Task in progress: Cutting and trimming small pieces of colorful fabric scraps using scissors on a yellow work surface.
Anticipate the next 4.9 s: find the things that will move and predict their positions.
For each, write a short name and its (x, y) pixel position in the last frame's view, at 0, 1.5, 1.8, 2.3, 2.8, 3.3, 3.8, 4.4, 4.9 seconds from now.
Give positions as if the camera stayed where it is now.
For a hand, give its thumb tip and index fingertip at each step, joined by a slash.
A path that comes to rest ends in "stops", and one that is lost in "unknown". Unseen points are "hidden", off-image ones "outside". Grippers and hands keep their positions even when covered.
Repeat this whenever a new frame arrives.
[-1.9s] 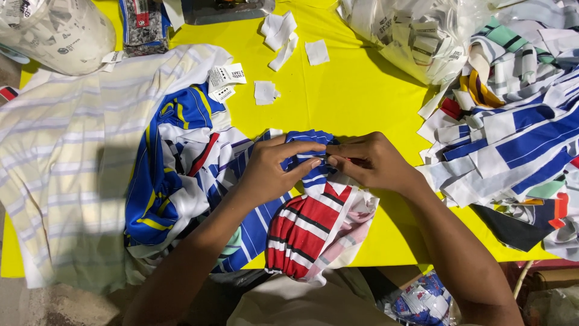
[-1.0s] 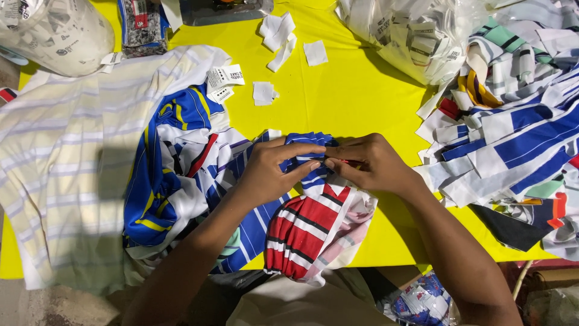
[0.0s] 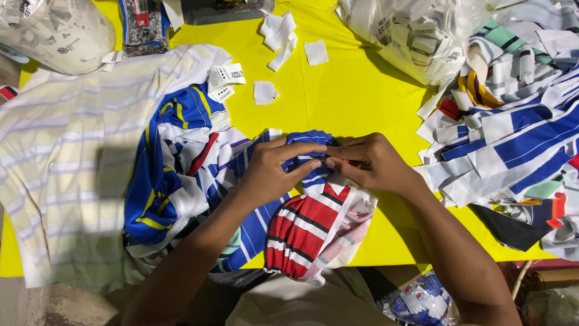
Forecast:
red-handled thread snips: (347, 161) (348, 163) (348, 164) (347, 164) (343, 166) (342, 167) (341, 166) (341, 159) (348, 143)
left hand: (318, 162)/(326, 147) (322, 165)/(331, 144) (321, 165)/(331, 145) (323, 164)/(334, 141) (322, 165)/(336, 140) (319, 168)/(333, 144) (316, 167)/(331, 142) (319, 162)/(330, 133) (316, 162)/(326, 121)
right hand: (332, 162)/(315, 153) (331, 166)/(315, 156) (330, 166)/(315, 156) (330, 166)/(316, 158) (327, 167)/(314, 159) (324, 170)/(312, 162) (325, 168)/(312, 161) (334, 166)/(320, 150) (331, 160)/(320, 132)

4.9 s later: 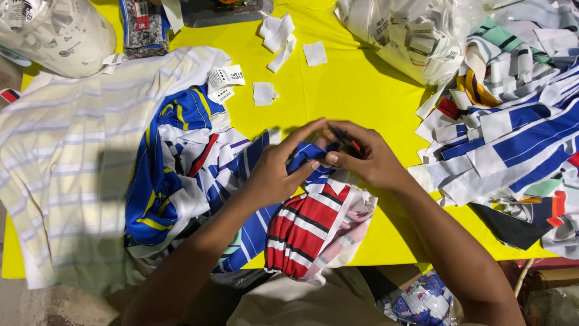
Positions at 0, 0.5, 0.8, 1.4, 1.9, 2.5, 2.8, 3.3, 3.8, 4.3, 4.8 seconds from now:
red-handled thread snips: (347, 142) (339, 153) (362, 136) (372, 125) (367, 127) (361, 141) (353, 145) (350, 144) (349, 152) (346, 154) (350, 158)
blue fabric with white stripes: (310, 160) (311, 168) (318, 159) (317, 155) (318, 151) (312, 158) (314, 156) (310, 156) (302, 154) (305, 152) (307, 153)
left hand: (315, 161)/(325, 120) (316, 173)/(326, 121) (310, 160)/(324, 140) (300, 152)/(315, 121) (314, 165)/(319, 154) (309, 152)/(316, 146) (310, 153)/(317, 149) (309, 156)/(314, 144) (309, 155)/(314, 132) (312, 156)/(318, 132) (313, 158)/(322, 140)
right hand: (330, 159)/(320, 131) (329, 167)/(316, 165) (344, 151)/(342, 147) (351, 134)/(348, 133) (348, 132)/(342, 133) (339, 140)/(329, 125) (334, 147)/(322, 134) (334, 147)/(322, 138) (335, 158)/(322, 147) (336, 159)/(318, 152) (331, 158)/(318, 154)

